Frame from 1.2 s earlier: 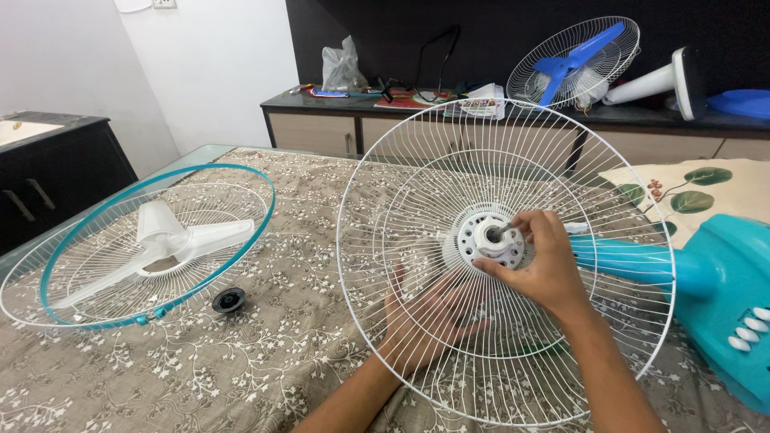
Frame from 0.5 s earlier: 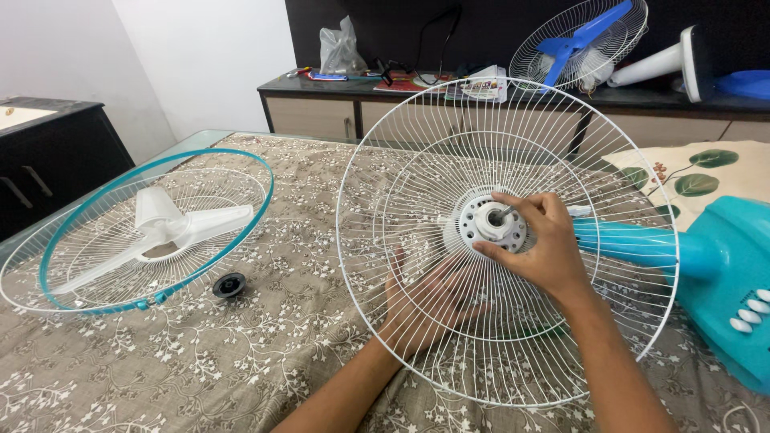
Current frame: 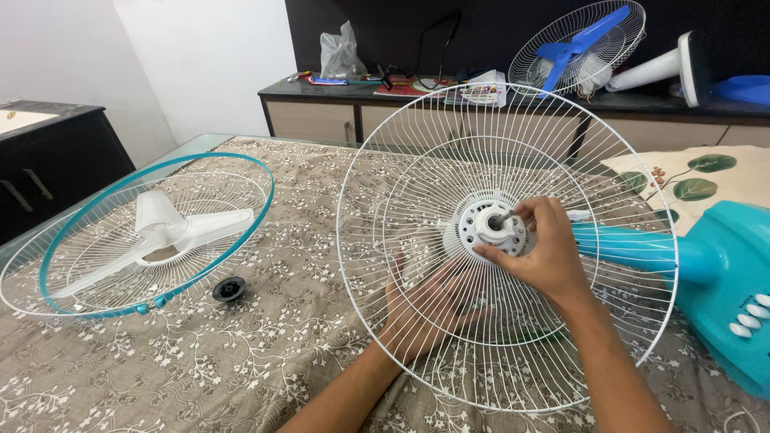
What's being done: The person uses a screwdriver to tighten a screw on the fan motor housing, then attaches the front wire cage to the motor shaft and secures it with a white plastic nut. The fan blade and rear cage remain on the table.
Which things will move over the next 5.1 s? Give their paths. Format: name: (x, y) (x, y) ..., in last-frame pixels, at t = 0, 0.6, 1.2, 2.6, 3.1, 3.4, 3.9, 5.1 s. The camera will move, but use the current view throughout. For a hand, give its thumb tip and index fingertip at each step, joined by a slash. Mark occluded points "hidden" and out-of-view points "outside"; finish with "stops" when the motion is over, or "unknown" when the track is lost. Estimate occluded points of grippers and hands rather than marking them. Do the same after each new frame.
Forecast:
left hand: (393, 254)/(460, 257) (391, 258)/(453, 252) (396, 249)/(466, 251) (279, 223)/(294, 251) (507, 385)/(491, 414) (541, 420)/outside (521, 407)/(510, 431) (357, 243)/(390, 248)
right hand: (474, 256)/(511, 214) (473, 257)/(508, 216) (474, 249)/(505, 215) (478, 253)/(494, 216) (474, 253)/(504, 216) (474, 253)/(504, 212) (473, 254)/(504, 213) (488, 254)/(498, 213)

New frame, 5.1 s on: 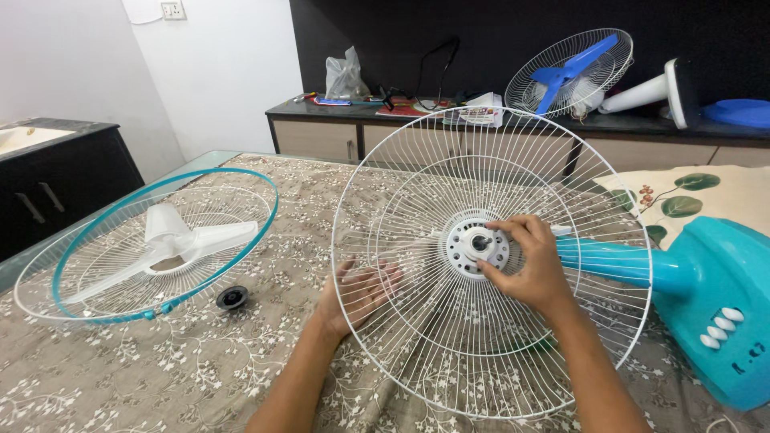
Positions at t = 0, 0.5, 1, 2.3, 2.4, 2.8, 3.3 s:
left hand: (355, 258)/(387, 263) (406, 266)/(447, 275) (403, 263)/(449, 271) (392, 257)/(451, 265) stops
right hand: (480, 269)/(489, 230) (483, 269)/(489, 230) (482, 264)/(493, 224) (480, 264)/(491, 224) (480, 262)/(490, 225) (467, 256)/(500, 237) (487, 263)/(491, 225)

